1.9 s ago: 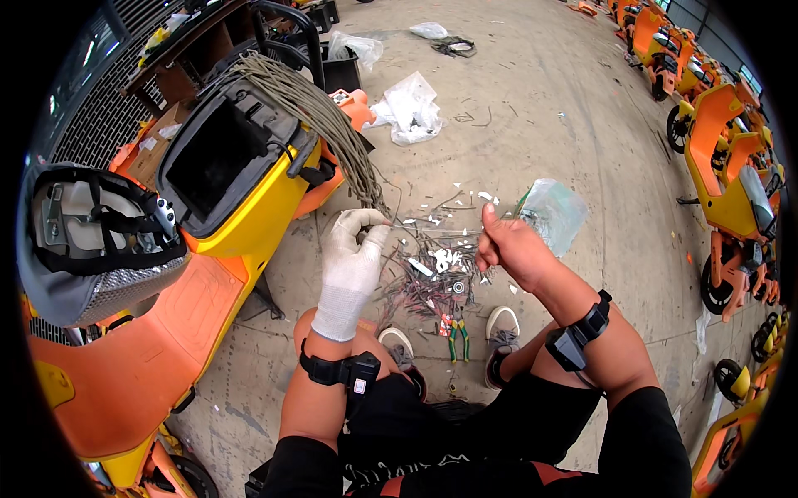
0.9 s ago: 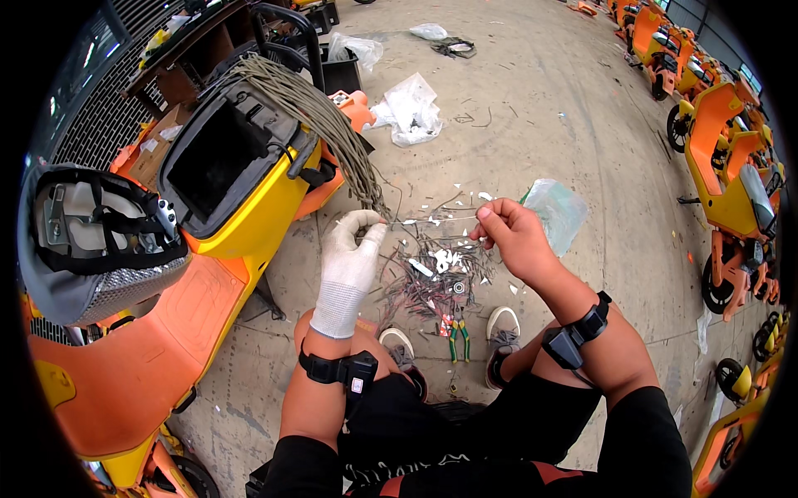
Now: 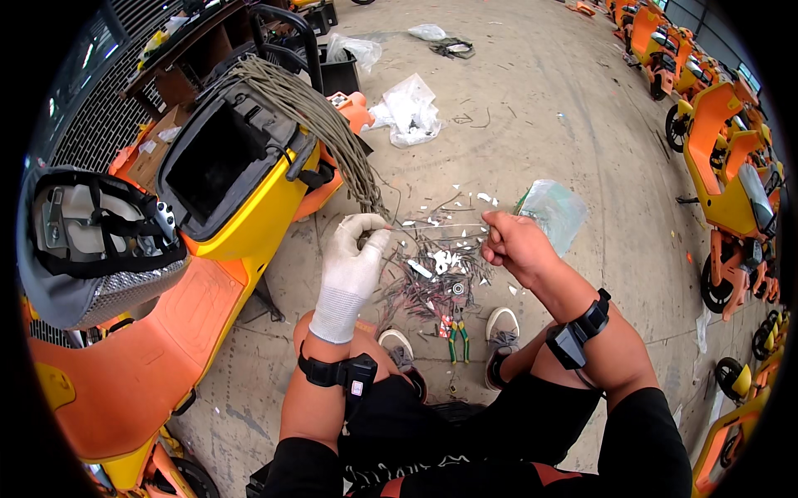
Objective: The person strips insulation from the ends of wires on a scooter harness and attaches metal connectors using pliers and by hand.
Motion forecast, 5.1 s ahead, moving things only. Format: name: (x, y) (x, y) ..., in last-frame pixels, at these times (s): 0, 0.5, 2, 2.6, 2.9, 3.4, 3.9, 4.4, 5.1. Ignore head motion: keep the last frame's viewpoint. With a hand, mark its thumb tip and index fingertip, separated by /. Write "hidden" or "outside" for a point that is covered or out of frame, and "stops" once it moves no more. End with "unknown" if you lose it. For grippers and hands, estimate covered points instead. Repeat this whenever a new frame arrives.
thin grey wire: (436, 225) (420, 221) (433, 226) (416, 220) (419, 224) (422, 227) (427, 229) (438, 228) (427, 229)
right hand: (486, 213)/(494, 236) (477, 218)/(485, 193) (479, 210)/(479, 242) (473, 221)/(487, 182) (462, 242)/(462, 206) (465, 235)/(468, 224) (472, 225)/(476, 231) (479, 210)/(478, 237) (485, 201)/(470, 229)

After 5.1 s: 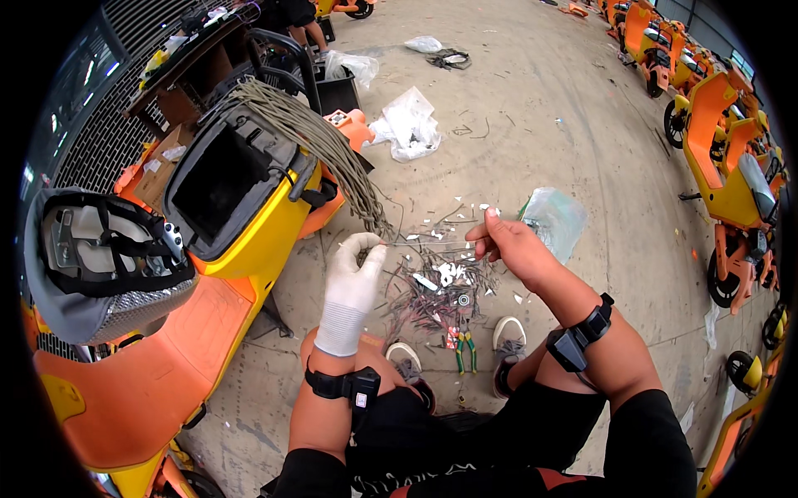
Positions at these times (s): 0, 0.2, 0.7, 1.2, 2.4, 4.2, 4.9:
thin grey wire: (429, 244) (429, 237) (429, 236) (432, 240) (432, 234) (450, 237) (458, 244)
left hand: (380, 249)/(378, 245) (379, 247)/(377, 243) (381, 247)/(380, 243) (382, 248)/(380, 246) (377, 246)/(376, 242) (396, 260)/(403, 261) (405, 268)/(410, 274)
right hand: (484, 214)/(471, 242) (481, 221)/(467, 226) (476, 231)/(473, 230) (478, 227)/(478, 241) (492, 203)/(485, 240) (493, 203)/(497, 229) (504, 196)/(509, 228)

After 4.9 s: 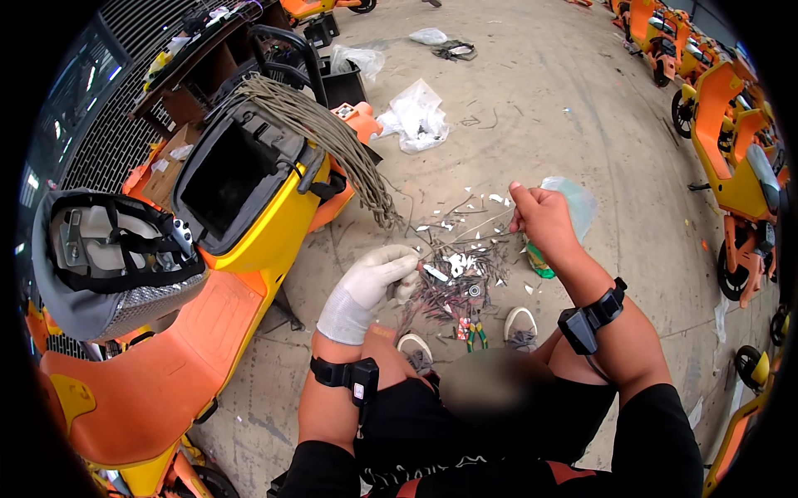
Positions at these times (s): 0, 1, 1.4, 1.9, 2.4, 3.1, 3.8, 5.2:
thin grey wire: (466, 233) (440, 261) (423, 242) (449, 250) (467, 245) (407, 204) (440, 205) (441, 217)
green and yellow pliers: (476, 332) (476, 332) (476, 332) (476, 332) (476, 332) (481, 333) (476, 326) (454, 246)
left hand: (414, 258)/(419, 263) (430, 269)/(430, 274) (384, 237)/(390, 238) (438, 244)/(447, 238) (436, 241)/(445, 239) (406, 230)/(416, 231) (428, 230)/(435, 232) (419, 225)/(422, 228)
right hand: (511, 184)/(517, 217) (452, 281)/(446, 264) (464, 242)/(462, 249) (455, 259)/(450, 267) (483, 262)/(482, 275) (475, 340)/(488, 341) (472, 335)/(479, 339) (464, 274)/(463, 278)

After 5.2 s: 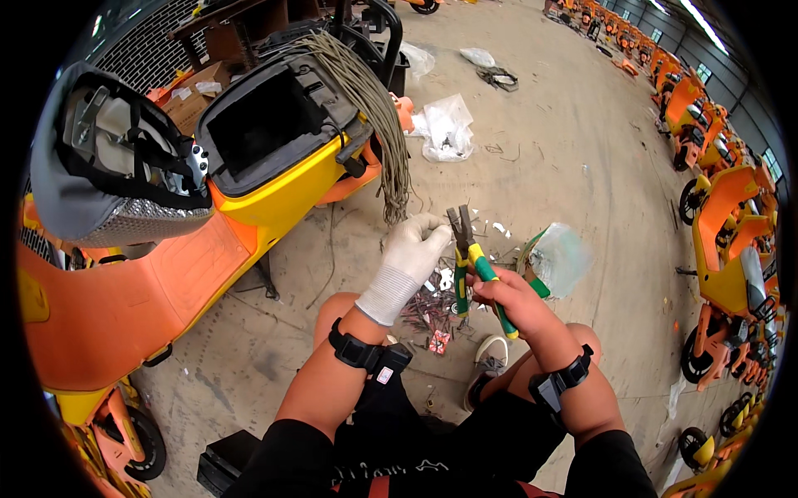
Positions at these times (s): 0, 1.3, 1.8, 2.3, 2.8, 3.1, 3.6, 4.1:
thin grey wire: (466, 229) (458, 252) (443, 232) (457, 225) (441, 233) (436, 234) stops
green and yellow pliers: (474, 259) (476, 267) (550, 228) (499, 252) (481, 271) (469, 275) stops
left hand: (445, 230)/(445, 234) (439, 238)/(444, 244) (406, 224)/(412, 230) (423, 221)/(436, 222) (420, 222)/(425, 223) (419, 224)/(424, 224) (434, 238)/(429, 214) (437, 245)/(430, 214)
right hand: (476, 287)/(472, 291) (483, 294)/(461, 291) (546, 243)/(530, 240) (507, 270)/(487, 269) (482, 302)/(476, 301) (474, 309)/(471, 300) (468, 307)/(468, 301) (467, 308)/(469, 304)

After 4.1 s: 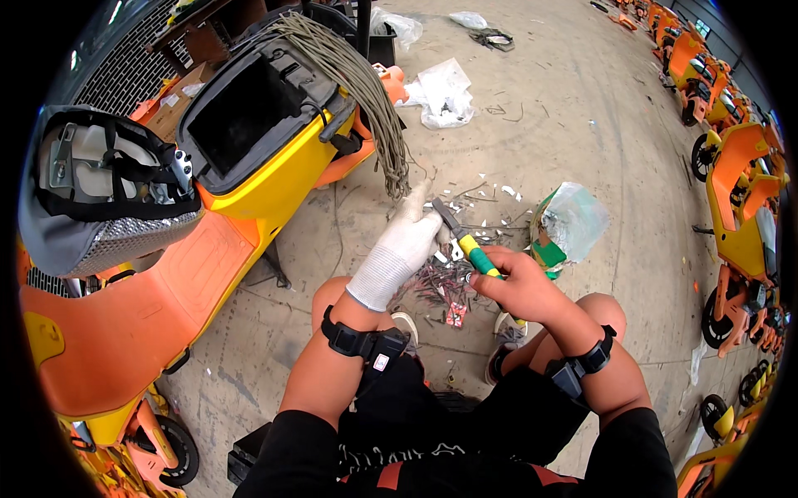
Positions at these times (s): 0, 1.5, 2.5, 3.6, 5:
thin grey wire: (431, 203) (458, 215) (464, 225) (469, 226) (444, 204)
green and yellow pliers: (469, 247) (486, 245) (516, 222) (498, 241) (580, 194)
left hand: (436, 216)/(427, 183) (444, 209)/(451, 214) (440, 221)/(449, 224) (454, 213)/(459, 217) (417, 206)/(425, 215)
right hand: (474, 282)/(477, 277) (498, 262)/(471, 261) (519, 252)/(511, 249) (509, 272)/(494, 268) (573, 216)/(558, 212)

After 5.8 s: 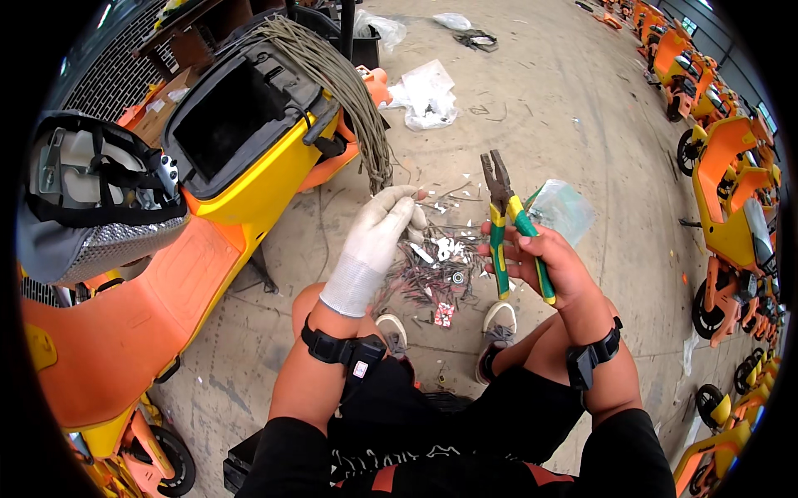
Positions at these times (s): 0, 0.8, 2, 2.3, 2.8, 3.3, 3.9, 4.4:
thin grey wire: (439, 199) (424, 205) (415, 208) (442, 193) (441, 196) (459, 209) (460, 253) (465, 276)
green and yellow pliers: (509, 218) (495, 224) (457, 256) (467, 289) (452, 318) (451, 333) stops
left hand: (409, 201)/(421, 195) (393, 191)/(409, 192) (362, 175)/(403, 177) (396, 190)/(411, 172) (415, 196)/(432, 208) (401, 178)/(456, 209) (456, 261)/(453, 265) (463, 290)/(470, 308)
right hand: (522, 236)/(494, 224) (491, 244)/(480, 242) (463, 281)/(475, 291) (470, 301)/(479, 295) (451, 328)/(461, 321) (482, 234)/(481, 222) (474, 264)/(469, 254) (475, 275)/(475, 268)

